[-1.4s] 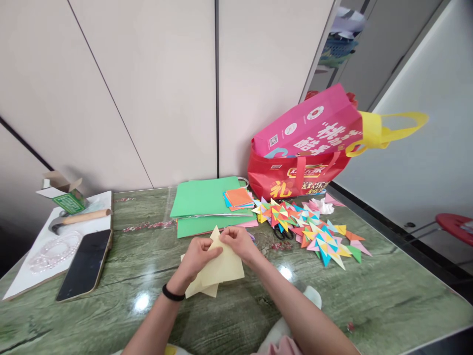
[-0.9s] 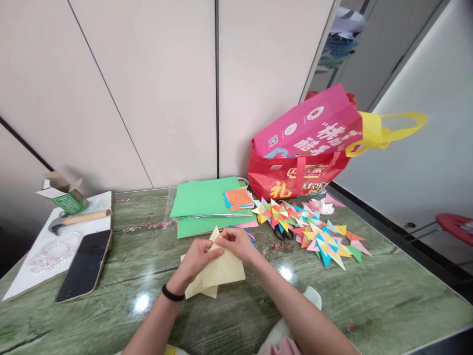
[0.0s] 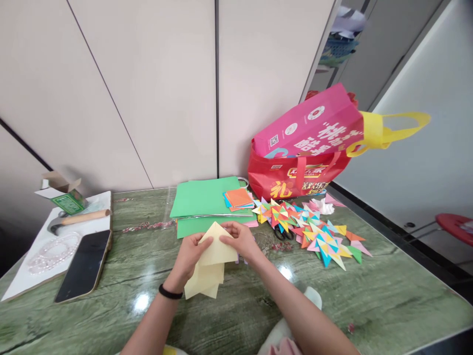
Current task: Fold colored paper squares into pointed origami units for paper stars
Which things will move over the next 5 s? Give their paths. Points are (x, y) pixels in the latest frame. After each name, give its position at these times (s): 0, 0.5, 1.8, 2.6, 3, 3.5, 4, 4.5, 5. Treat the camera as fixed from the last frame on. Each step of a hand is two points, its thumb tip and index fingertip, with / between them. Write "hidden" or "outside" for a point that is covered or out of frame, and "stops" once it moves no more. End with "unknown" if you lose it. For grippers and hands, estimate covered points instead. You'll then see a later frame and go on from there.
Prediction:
pale yellow origami paper: (217, 247) (217, 232) (218, 218) stops
left hand: (216, 238)/(215, 239) (207, 230)/(199, 215) (214, 236)/(214, 233) (212, 232)/(214, 231) (212, 231)/(212, 232) (215, 237)/(214, 234) stops
right hand: (220, 238)/(221, 228) (224, 229)/(225, 229) (222, 229)/(225, 232) (223, 229)/(225, 233) (222, 229)/(225, 230) (221, 232)/(226, 229) (221, 233)/(226, 227) (221, 232)/(230, 212) (221, 230)/(231, 213)

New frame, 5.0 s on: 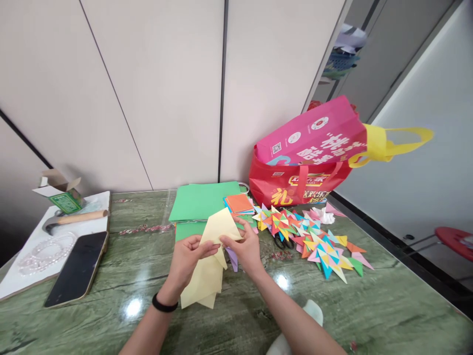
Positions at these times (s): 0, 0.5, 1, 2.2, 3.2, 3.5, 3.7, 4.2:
left hand: (216, 242)/(214, 242) (216, 242)/(214, 242) (215, 241)/(214, 241) (216, 241)/(215, 238) (216, 242)/(212, 241) (215, 242)/(211, 240) (214, 241)/(210, 240) (208, 238)/(205, 236)
right hand: (222, 237)/(231, 220) (222, 237)/(231, 221) (218, 243)/(232, 217) (218, 242)/(231, 222) (221, 243)/(223, 232) (221, 242)/(222, 235) (223, 239)/(222, 234) (237, 226)/(236, 220)

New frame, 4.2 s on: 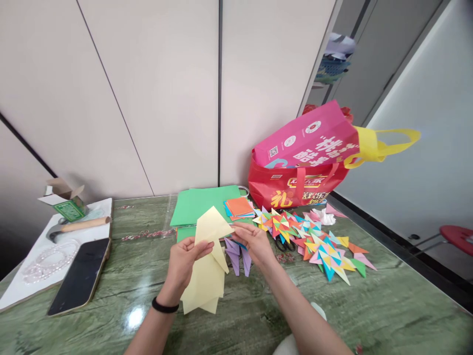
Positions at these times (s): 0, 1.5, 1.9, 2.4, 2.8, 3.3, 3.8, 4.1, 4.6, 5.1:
pale yellow origami paper: (212, 227) (216, 259) (213, 260) (212, 260) (214, 261) stops
left hand: (209, 241)/(206, 239) (216, 247)/(219, 249) (215, 247)/(218, 247) (213, 245)/(216, 246) (216, 247)/(218, 248) (220, 249)/(217, 251) stops
right hand: (238, 228)/(237, 223) (222, 243)/(217, 238) (220, 245)/(213, 240) (217, 245)/(211, 240) (217, 247)/(214, 244) (217, 253)/(219, 249) (218, 255)/(218, 249) (217, 257)/(219, 251) stops

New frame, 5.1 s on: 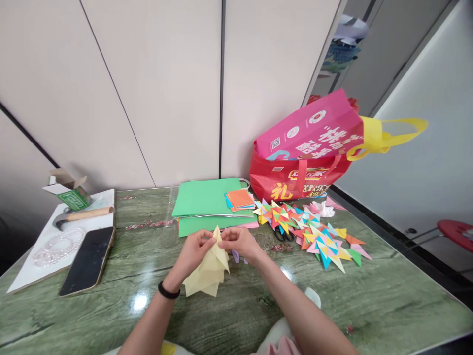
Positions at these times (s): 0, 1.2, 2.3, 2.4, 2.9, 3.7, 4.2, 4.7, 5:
left hand: (220, 239)/(216, 241) (223, 246)/(221, 236) (223, 248)/(222, 236) (223, 249)/(223, 237) (224, 251)/(223, 238) (222, 243)/(216, 228) (222, 241)/(218, 230) (222, 241)/(220, 233) (220, 240)/(217, 240)
right hand: (217, 248)/(221, 240) (216, 249)/(221, 240) (218, 240)/(220, 239) (219, 239)/(220, 238) (218, 236)/(222, 238) (219, 234)/(220, 234) (218, 236)/(220, 235) (219, 241)/(217, 239) (218, 242)/(218, 240)

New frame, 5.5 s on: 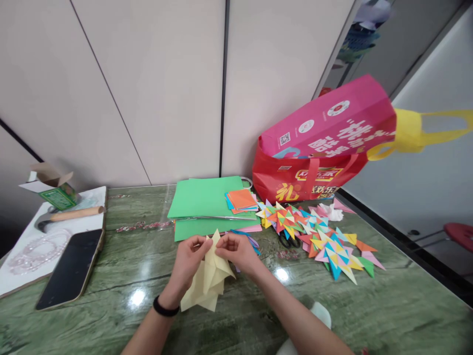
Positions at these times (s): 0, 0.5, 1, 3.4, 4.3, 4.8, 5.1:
pale yellow origami paper: (214, 261) (212, 258) (210, 250) (212, 256) (209, 249) (209, 249) (215, 256)
left hand: (215, 240)/(212, 247) (211, 239)/(208, 247) (198, 233)/(194, 241) (204, 232)/(201, 236) (213, 240)/(211, 245) (213, 239)/(212, 247) (217, 246)/(211, 238)
right hand: (214, 252)/(217, 249) (220, 250)/(218, 248) (222, 241)/(221, 240) (244, 258)/(239, 270) (216, 250)/(215, 239) (213, 251)/(212, 237) (219, 239)/(215, 237)

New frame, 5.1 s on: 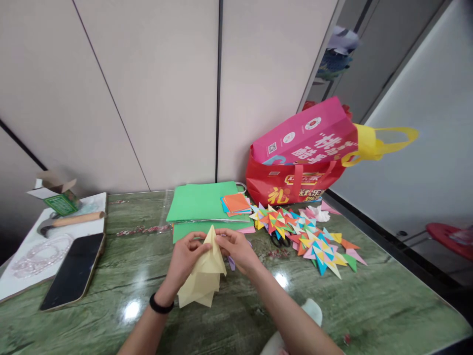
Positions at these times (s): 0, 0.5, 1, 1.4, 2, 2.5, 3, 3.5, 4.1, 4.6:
left hand: (213, 244)/(207, 238) (211, 243)/(210, 239) (209, 245)/(213, 240) (210, 244)/(214, 240) (209, 238)/(209, 234) (211, 242)/(211, 235) (214, 241)/(212, 242) (211, 241)/(207, 240) (219, 246)/(221, 242) (221, 248)/(219, 262)
right hand: (215, 237)/(211, 236) (215, 239)/(214, 237) (215, 240)/(218, 234) (214, 239)/(217, 240) (215, 240)/(219, 237) (215, 241)/(218, 238) (211, 243)/(216, 241) (211, 247)/(213, 239) (213, 244)/(218, 236) (217, 239)/(216, 240)

